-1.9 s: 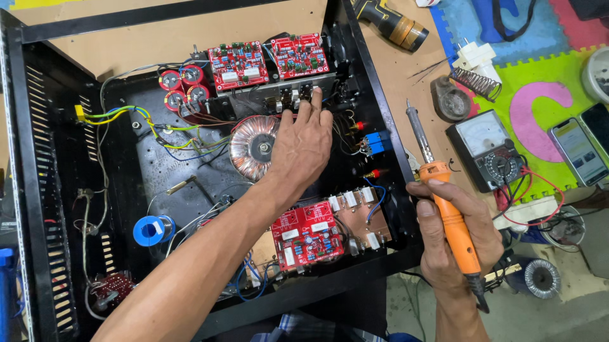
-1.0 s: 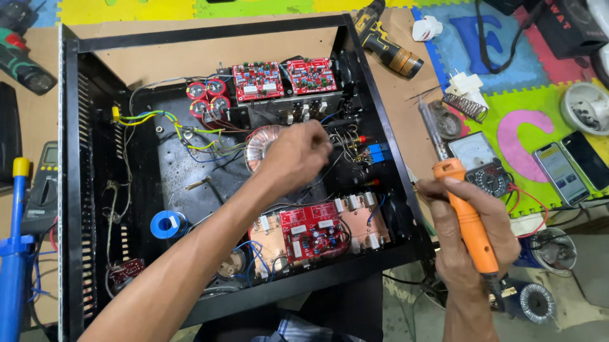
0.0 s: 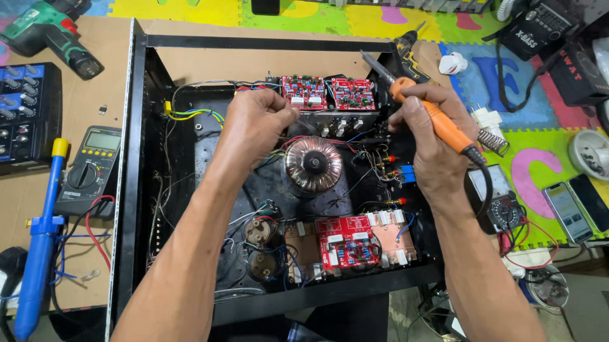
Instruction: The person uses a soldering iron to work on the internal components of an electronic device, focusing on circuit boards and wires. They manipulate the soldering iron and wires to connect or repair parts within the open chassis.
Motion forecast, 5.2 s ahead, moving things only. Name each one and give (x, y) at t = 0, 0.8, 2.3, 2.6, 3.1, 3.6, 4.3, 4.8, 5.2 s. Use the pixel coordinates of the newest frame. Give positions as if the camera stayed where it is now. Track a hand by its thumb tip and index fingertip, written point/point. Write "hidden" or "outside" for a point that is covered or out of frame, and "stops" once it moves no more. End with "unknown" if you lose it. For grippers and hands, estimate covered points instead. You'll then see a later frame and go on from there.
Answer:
orange soldering iron: (423, 109) (387, 118) (393, 152) (392, 147) (398, 140) (399, 140) (428, 124) (438, 131) (445, 129)
thin silver solder wire: (341, 113) (344, 125) (312, 131) (316, 133) (317, 127) (317, 126) (359, 144) (348, 146) (335, 132)
left hand: (293, 115)/(293, 113) (327, 126)/(330, 120) (307, 129)/(301, 128) (305, 128)/(304, 124) (305, 129)/(303, 120) (308, 132)/(307, 126) (363, 134)/(357, 141) (385, 134)/(378, 142) (322, 135)/(321, 124)
right hand: (410, 97)/(408, 91) (366, 115)/(373, 109) (381, 157)/(380, 144) (383, 151)/(383, 138) (390, 138)/(395, 126) (389, 140)/(392, 127) (398, 145)/(418, 116) (417, 137)/(430, 127) (423, 129)/(440, 122)

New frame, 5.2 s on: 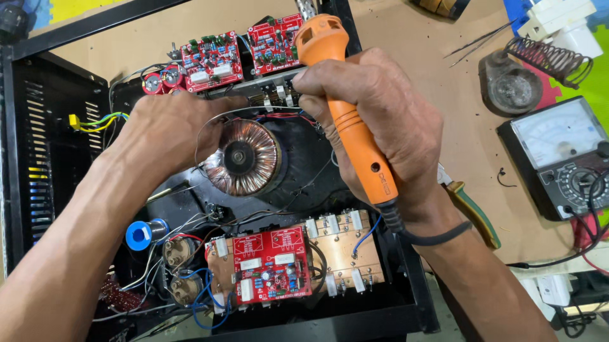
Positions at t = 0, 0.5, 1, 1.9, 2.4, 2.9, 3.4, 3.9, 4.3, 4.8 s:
orange soldering iron: (337, 90) (333, 91) (332, 93) (338, 90) (297, 81) (203, 84) (225, 102) (227, 107) (191, 94) (176, 55)
thin silver solder wire: (247, 109) (249, 111) (250, 110) (246, 107) (235, 114) (161, 121) (194, 102) (194, 100) (175, 100) (168, 88)
left hand: (232, 118)/(244, 97) (243, 130)/(262, 109) (227, 123)/(259, 112) (229, 125)/(260, 102) (200, 107)/(224, 115) (125, 124)/(142, 125) (175, 107)/(185, 104) (176, 109)/(183, 106) (158, 96)/(179, 97) (159, 87)/(166, 75)
right hand: (303, 97)/(307, 84) (305, 95)/(305, 82) (302, 102)/(303, 81) (303, 101)/(306, 84) (259, 98)/(271, 62) (167, 88)/(188, 63) (207, 104)/(204, 90) (212, 109)/(211, 97) (179, 105)/(171, 86) (165, 63)/(155, 49)

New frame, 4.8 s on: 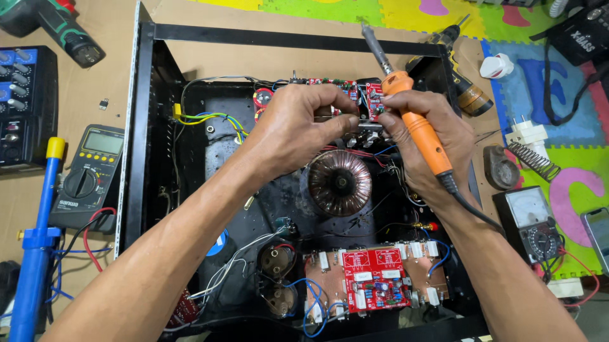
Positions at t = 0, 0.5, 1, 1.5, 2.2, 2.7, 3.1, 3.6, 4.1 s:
orange soldering iron: (409, 109) (460, 107) (424, 114) (468, 155) (466, 292) (470, 293) (486, 311) (512, 338) (502, 320)
thin silver solder wire: (369, 124) (364, 122) (361, 120) (326, 184) (338, 263) (341, 263) (327, 249) (328, 252) (343, 246)
left hand: (353, 120)/(361, 113) (311, 101)/(315, 100) (322, 132)/(324, 126) (306, 182)/(307, 191) (330, 265)/(323, 272) (332, 264)/(323, 268) (315, 260)/(314, 252) (310, 277)/(311, 260) (330, 249)/(330, 252)
right hand: (385, 108)/(392, 99) (446, 98)/(451, 79) (401, 114)/(403, 101) (437, 159)/(447, 144) (445, 297)/(450, 284) (455, 301)/(452, 292) (476, 327)/(461, 314) outside/(494, 331) (499, 339)/(492, 309)

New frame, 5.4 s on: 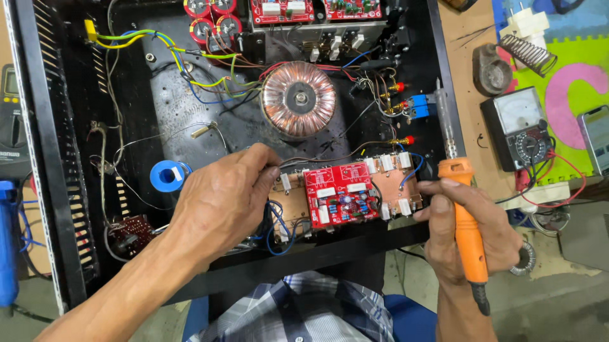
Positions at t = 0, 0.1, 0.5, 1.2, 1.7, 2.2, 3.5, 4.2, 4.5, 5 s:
orange soldering iron: (460, 190) (476, 189) (480, 187) (481, 200) (488, 188) (504, 180) outside (482, 77) (433, 80) (419, 81)
thin silver solder wire: (288, 163) (289, 169) (283, 191) (300, 216) (303, 224) (296, 221) (277, 171) (283, 154) (300, 134) (305, 134)
left hand: (272, 174)/(268, 170) (271, 177)/(266, 172) (275, 206)/(262, 200) (291, 224)/(282, 224) (291, 226)/(284, 232) (288, 230)/(281, 227) (273, 181)/(268, 186) (280, 162)/(276, 159) (296, 140)/(292, 137) (298, 143)/(298, 141)
right hand: (443, 196)/(449, 181) (456, 195)/(466, 180) (458, 196)/(468, 182) (462, 199)/(467, 188) (469, 197)/(476, 185) (494, 194)/(488, 182) outside/(608, 31) (460, 74)/(460, 64) (403, 85)/(404, 78) (400, 81)/(397, 77)

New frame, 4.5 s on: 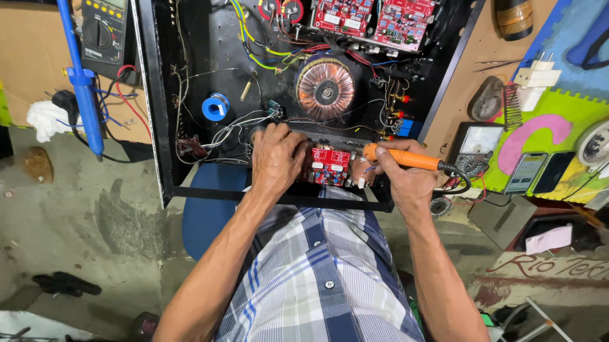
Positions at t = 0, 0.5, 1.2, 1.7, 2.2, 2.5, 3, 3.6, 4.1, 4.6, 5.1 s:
orange soldering iron: (390, 156) (386, 149) (387, 149) (385, 150) (385, 150) (384, 150) (384, 150) (384, 150) (387, 148) (379, 145) (379, 146)
right hand: (375, 151)/(380, 143) (377, 144)/(379, 136) (380, 145)/(383, 137) (377, 146)/(380, 138) (376, 147)/(379, 138) (376, 146)/(379, 138) (376, 147)/(379, 139) (377, 146)/(379, 138) (379, 144)/(382, 135) (367, 144)/(370, 135) (366, 145)/(369, 135)

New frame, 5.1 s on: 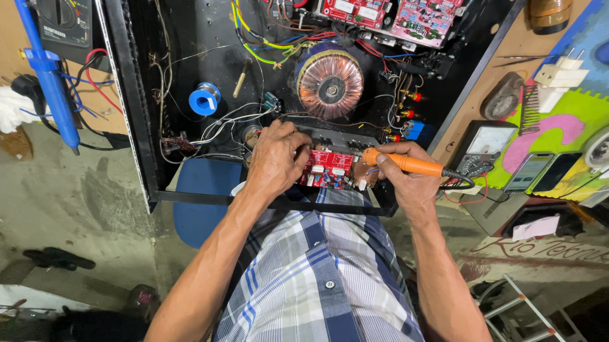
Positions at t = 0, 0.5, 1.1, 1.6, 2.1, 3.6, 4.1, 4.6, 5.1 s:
thin silver solder wire: (315, 145) (315, 145) (297, 131) (280, 137) (303, 146) (314, 146) (314, 147) (310, 145) (287, 147)
left hand: (309, 148)/(310, 147) (308, 147)/(310, 145) (287, 136)/(293, 128) (270, 142)/(271, 139) (296, 148)/(295, 145) (307, 151)/(310, 147) (306, 151)/(310, 147) (303, 147)/(306, 143) (284, 153)/(282, 151)

